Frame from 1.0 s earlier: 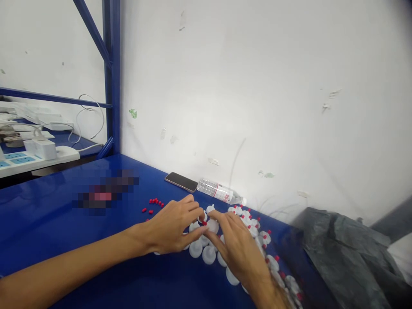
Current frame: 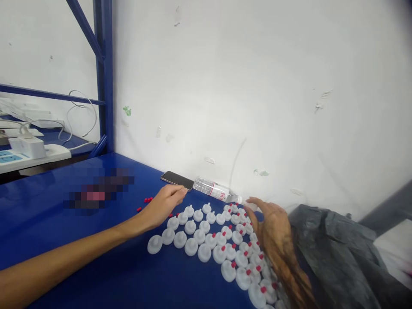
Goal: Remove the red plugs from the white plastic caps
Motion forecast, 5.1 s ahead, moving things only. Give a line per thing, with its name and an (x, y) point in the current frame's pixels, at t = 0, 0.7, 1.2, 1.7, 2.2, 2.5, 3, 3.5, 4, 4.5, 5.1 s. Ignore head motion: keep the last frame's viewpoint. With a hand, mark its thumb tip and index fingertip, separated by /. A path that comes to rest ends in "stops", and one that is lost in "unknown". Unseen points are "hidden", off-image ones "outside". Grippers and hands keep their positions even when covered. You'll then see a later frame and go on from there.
white plastic cap: hidden hidden hidden hidden (229, 233) (220, 216) (206, 227) (215, 209) (231, 221) hidden hidden
white plastic cap: (211, 240) (211, 240) (211, 240) (211, 240) (211, 240) (211, 240) (211, 240) (211, 240) (211, 240) (211, 240) (213, 222)
small red plug: (214, 235) (214, 235) (214, 235) (214, 235) (214, 235) (214, 235) (214, 235) (214, 235) (214, 235) (206, 232) (197, 228)
left hand: (188, 190)/(176, 202) (177, 201)/(182, 204) (179, 202)/(178, 206) (176, 201)/(177, 207) (179, 199)/(179, 204) (189, 197)/(190, 199) (199, 220)/(194, 223) (195, 197)/(178, 209) (174, 199)/(175, 202) (172, 206)/(172, 209) (195, 209)/(184, 217)
right hand: (245, 207)/(244, 203) (235, 218)/(232, 223) (230, 215)/(230, 221) (224, 225)/(229, 230) (225, 231)/(230, 229) (220, 219)/(219, 212) (200, 231)/(201, 221) (227, 215)/(217, 207) (227, 219)/(226, 219) (210, 234)/(214, 232) (213, 221)/(209, 218)

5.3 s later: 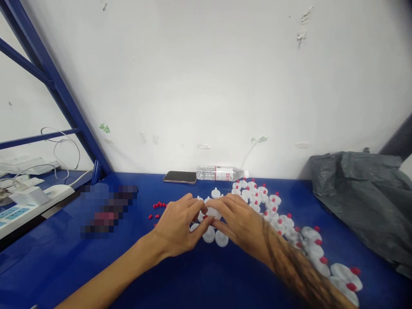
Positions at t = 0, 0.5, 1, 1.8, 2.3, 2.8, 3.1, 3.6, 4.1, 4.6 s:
white plastic cap: (214, 212) (215, 211) (238, 196) hidden hidden hidden hidden hidden hidden hidden
white plastic cap: (237, 220) (237, 220) (237, 220) (237, 220) (236, 221) (229, 203) (219, 215) (217, 215) (234, 198) (232, 198)
small red plug: (238, 215) (238, 215) (238, 215) (238, 215) (232, 210) (227, 205) (213, 220) hidden hidden hidden
left hand: (208, 215)/(202, 219) (208, 210)/(202, 225) (184, 191)/(183, 198) (181, 198)/(183, 201) (179, 199)/(179, 204) (196, 200)/(196, 203) (214, 221)/(208, 217) (210, 218)/(203, 224) (184, 189)/(183, 195) (176, 195)/(184, 189)
right hand: (211, 218)/(206, 207) (209, 218)/(205, 203) (232, 196)/(234, 193) (223, 216)/(226, 218) (233, 217)/(237, 219) (227, 206)/(224, 206) (214, 218)/(211, 211) (209, 223)/(208, 212) (235, 197)/(236, 196) (232, 200)/(237, 208)

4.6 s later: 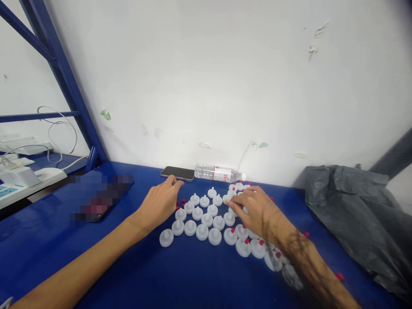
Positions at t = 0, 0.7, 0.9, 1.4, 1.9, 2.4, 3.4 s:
white plastic cap: hidden (248, 211) (249, 200) (216, 217) (216, 218) (231, 198) hidden
left hand: (173, 190)/(181, 186) (175, 196)/(172, 202) (176, 193)/(172, 202) (205, 217)/(202, 217) (203, 221)/(198, 228) unknown
right hand: (229, 201)/(232, 209) (249, 205)/(254, 211) (248, 197)/(250, 199) (204, 220)/(209, 208) (199, 227)/(203, 207) (229, 196)/(223, 188) (252, 192)/(254, 195)

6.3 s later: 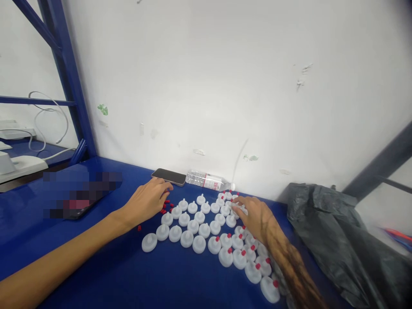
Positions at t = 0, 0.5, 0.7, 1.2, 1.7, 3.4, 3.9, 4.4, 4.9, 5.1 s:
white plastic cap: (239, 209) (233, 203) (229, 200) (206, 209) (197, 213) hidden hidden hidden hidden hidden
white plastic cap: hidden hidden hidden hidden hidden (223, 197) (197, 219) (200, 203) (223, 194) (223, 198)
small red plug: hidden hidden (222, 197) (197, 207) hidden hidden hidden hidden hidden hidden
left hand: (166, 191)/(171, 192) (164, 192)/(166, 198) (159, 197)/(165, 202) (188, 207)/(188, 206) (190, 214)/(182, 223) unknown
right hand: (234, 206)/(232, 204) (231, 203)/(226, 199) (226, 202)/(225, 197) (209, 216)/(199, 203) (202, 220)/(190, 206) (223, 203)/(220, 192) (198, 223)/(186, 208) (209, 209)/(198, 195) (220, 190)/(220, 191) (221, 196)/(220, 196)

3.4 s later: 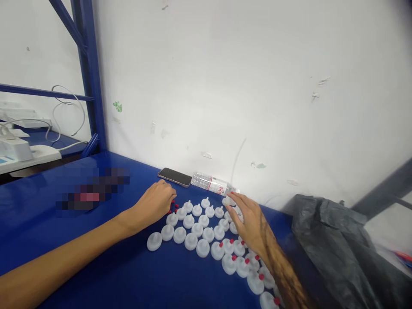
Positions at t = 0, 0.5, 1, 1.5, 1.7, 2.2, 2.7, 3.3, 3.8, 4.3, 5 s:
white plastic cap: (229, 202) (204, 222) (207, 206) (228, 199) (227, 203) hidden hidden hidden hidden hidden hidden
white plastic cap: hidden hidden hidden hidden hidden hidden (226, 199) (208, 190) (187, 207) (186, 202) (230, 197)
small red plug: hidden hidden hidden hidden hidden hidden hidden (207, 185) (179, 202) hidden hidden
right hand: (228, 208)/(226, 196) (205, 226)/(194, 210) (216, 213)/(206, 198) (225, 194)/(226, 195) (226, 200)/(225, 201) (225, 202)/(221, 206) (223, 194)/(224, 201) (208, 194)/(201, 180) (182, 213)/(178, 188) (190, 203)/(180, 194) (230, 191)/(229, 192)

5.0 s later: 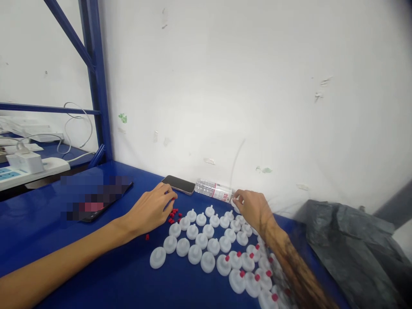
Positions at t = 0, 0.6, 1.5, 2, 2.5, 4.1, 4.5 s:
white plastic cap: hidden (239, 209) (198, 211) (189, 219) (246, 183) hidden hidden
left hand: (171, 199)/(175, 201) (170, 202)/(172, 206) (185, 214)/(186, 209) (184, 217)/(178, 225) unknown
right hand: (235, 198)/(234, 200) (237, 203)/(238, 206) (201, 218)/(191, 198) (191, 224)/(182, 203) (241, 185)/(237, 179) (243, 200)/(247, 205) (241, 204)/(248, 212)

